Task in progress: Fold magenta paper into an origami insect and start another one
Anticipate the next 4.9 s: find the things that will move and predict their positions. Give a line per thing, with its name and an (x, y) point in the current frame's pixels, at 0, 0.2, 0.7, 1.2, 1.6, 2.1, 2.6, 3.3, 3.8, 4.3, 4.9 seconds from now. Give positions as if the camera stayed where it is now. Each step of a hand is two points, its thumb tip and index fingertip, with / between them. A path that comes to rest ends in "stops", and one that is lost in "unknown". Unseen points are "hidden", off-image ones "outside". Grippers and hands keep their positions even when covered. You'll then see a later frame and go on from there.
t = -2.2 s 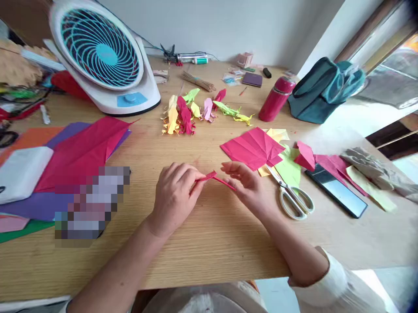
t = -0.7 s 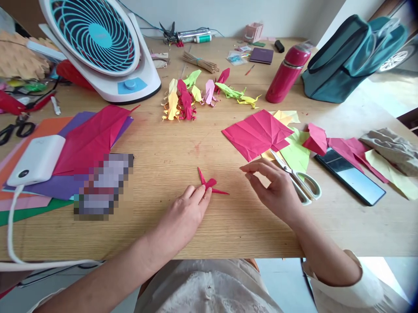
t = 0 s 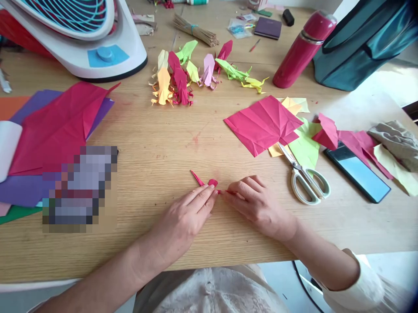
magenta origami insect in progress: (212, 185) (211, 185) (213, 191) (213, 191) (213, 191) (213, 191) (214, 191) (215, 192) (222, 223) (224, 228) (221, 240)
left hand: (206, 209)/(219, 194) (209, 211)/(219, 192) (212, 219)/(220, 201) (211, 218)/(222, 199) (212, 215)/(224, 197) (214, 215)/(228, 196) (218, 215)/(231, 193) (213, 210)/(233, 192) (228, 208)/(234, 192) (225, 209)/(235, 191) (227, 206)/(237, 189)
right hand: (231, 201)/(222, 202) (236, 203)/(217, 198) (219, 218)/(212, 192) (226, 219)/(223, 192) (231, 216)/(233, 192) (238, 219)/(234, 202) stops

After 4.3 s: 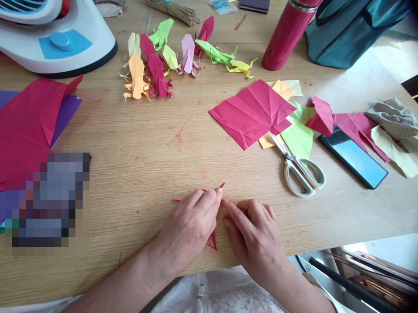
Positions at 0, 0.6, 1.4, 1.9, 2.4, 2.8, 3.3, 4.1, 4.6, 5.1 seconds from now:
magenta origami insect in progress: (214, 231) (210, 245) (208, 213) (207, 212) (207, 212) (207, 212) (207, 212) (212, 216) (215, 209) (213, 195)
left hand: (215, 210)/(224, 190) (216, 207)/(226, 187) (199, 234)/(209, 217) (191, 224)/(202, 200) (185, 222)/(197, 199) (176, 220)/(186, 196) (177, 221)/(194, 198) (203, 211)/(202, 198) (214, 210)/(208, 206) (200, 179)/(200, 189)
right hand: (230, 220)/(221, 202) (231, 218)/(222, 204) (218, 225)/(204, 205) (212, 222)/(202, 204) (213, 222)/(202, 206) (213, 222)/(203, 204) (214, 222)/(201, 206) (227, 218)/(217, 206) (218, 210)/(213, 202) (213, 188)/(214, 191)

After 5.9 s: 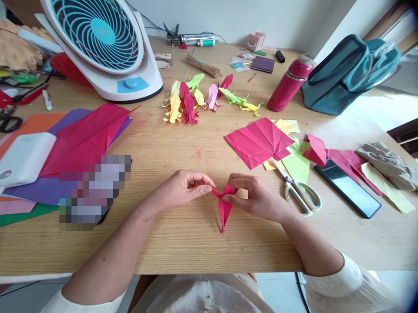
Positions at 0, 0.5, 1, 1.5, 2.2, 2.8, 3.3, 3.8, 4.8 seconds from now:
magenta origami insect in progress: (224, 204) (220, 196) (214, 185) (214, 186) (211, 186) (208, 181) (208, 181) (195, 171) (205, 185)
left hand: (212, 188)/(215, 191) (224, 195)/(224, 181) (222, 185)/(216, 181) (223, 189)/(220, 186) (222, 188)/(221, 185) (220, 184)/(219, 184) (217, 184)/(215, 186) (207, 175)/(199, 182) (218, 191)/(215, 194)
right hand: (224, 198)/(228, 203) (223, 191)/(227, 197) (226, 185)/(225, 185) (226, 184)/(225, 187) (224, 184)/(225, 186) (225, 183)/(227, 190) (224, 185)/(227, 192) (230, 178)/(234, 189) (225, 196)/(217, 196)

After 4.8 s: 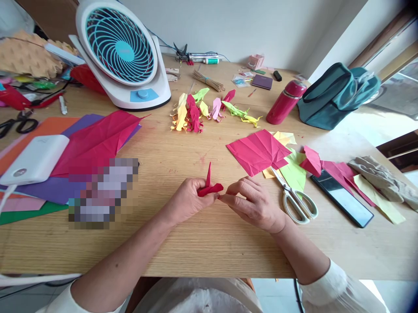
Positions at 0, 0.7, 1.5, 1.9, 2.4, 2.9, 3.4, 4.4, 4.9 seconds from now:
left hand: (221, 195)/(218, 198) (216, 192)/(215, 195) (217, 194)/(218, 194) (219, 194)/(219, 194) (220, 193)/(222, 194) (218, 193)/(217, 196) (221, 189)/(220, 189) (224, 192)/(221, 194) (224, 190)/(219, 197)
right hand: (228, 200)/(220, 200) (226, 195)/(222, 196) (224, 188)/(228, 187) (223, 189)/(225, 188) (222, 189)/(224, 187) (224, 187)/(228, 176) (225, 189)/(223, 187) (230, 189)/(222, 188) (229, 190)/(226, 194)

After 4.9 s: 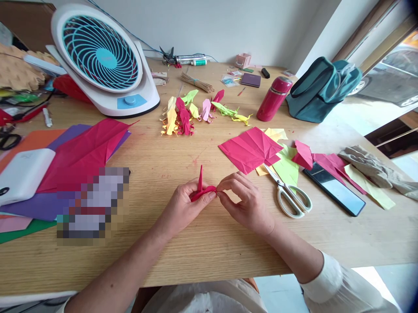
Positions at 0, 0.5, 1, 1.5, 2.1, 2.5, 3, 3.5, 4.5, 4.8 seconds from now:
magenta origami insect in progress: (202, 192) (203, 192) (202, 191) (202, 191) (198, 189) (200, 190) (200, 192) (204, 196) (204, 199) (207, 203)
left hand: (216, 192)/(212, 200) (215, 194)/(214, 198) (215, 192)/(213, 193) (213, 191)/(210, 194) (212, 189)/(207, 195) (215, 194)/(203, 202) (212, 193)/(208, 197) (214, 196)/(211, 200) (216, 196)/(211, 203) (218, 199)/(212, 203)
right hand: (221, 192)/(218, 196) (221, 192)/(216, 196) (222, 191)/(219, 195) (218, 193)/(216, 192) (221, 190)/(216, 194) (222, 202)/(211, 202) (214, 196)/(218, 197) (218, 196)/(221, 184) (219, 195)/(213, 177) (220, 193)/(209, 182)

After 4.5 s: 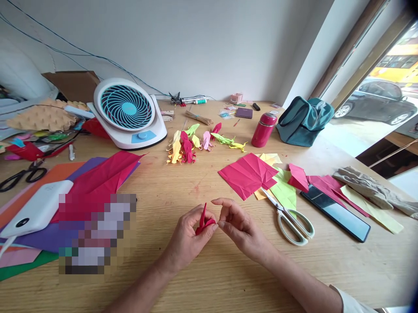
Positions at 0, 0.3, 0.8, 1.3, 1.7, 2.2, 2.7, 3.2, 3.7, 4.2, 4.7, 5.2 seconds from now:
magenta origami insect in progress: (205, 225) (209, 229) (204, 221) (211, 224) (215, 223) (219, 224) (221, 223) (228, 223) (228, 224) (225, 223) stops
left hand: (216, 222)/(212, 229) (219, 225)/(213, 230) (215, 213)/(210, 217) (214, 210)/(212, 206) (216, 213)/(211, 211) (215, 214)/(208, 213) (211, 218)/(206, 207) (217, 224)/(220, 224) (215, 229)/(222, 229) (213, 228)/(220, 231) (213, 228)/(221, 230) (215, 224)/(217, 226)
right hand: (219, 220)/(213, 203) (220, 218)/(210, 208) (211, 225)/(213, 219) (215, 217)/(219, 217) (213, 220)/(218, 217) (213, 219)/(221, 220) (212, 218)/(219, 221) (219, 216)/(219, 222) (219, 223)/(218, 227) (216, 235)/(220, 228) (217, 230)/(224, 229) (216, 225)/(224, 226)

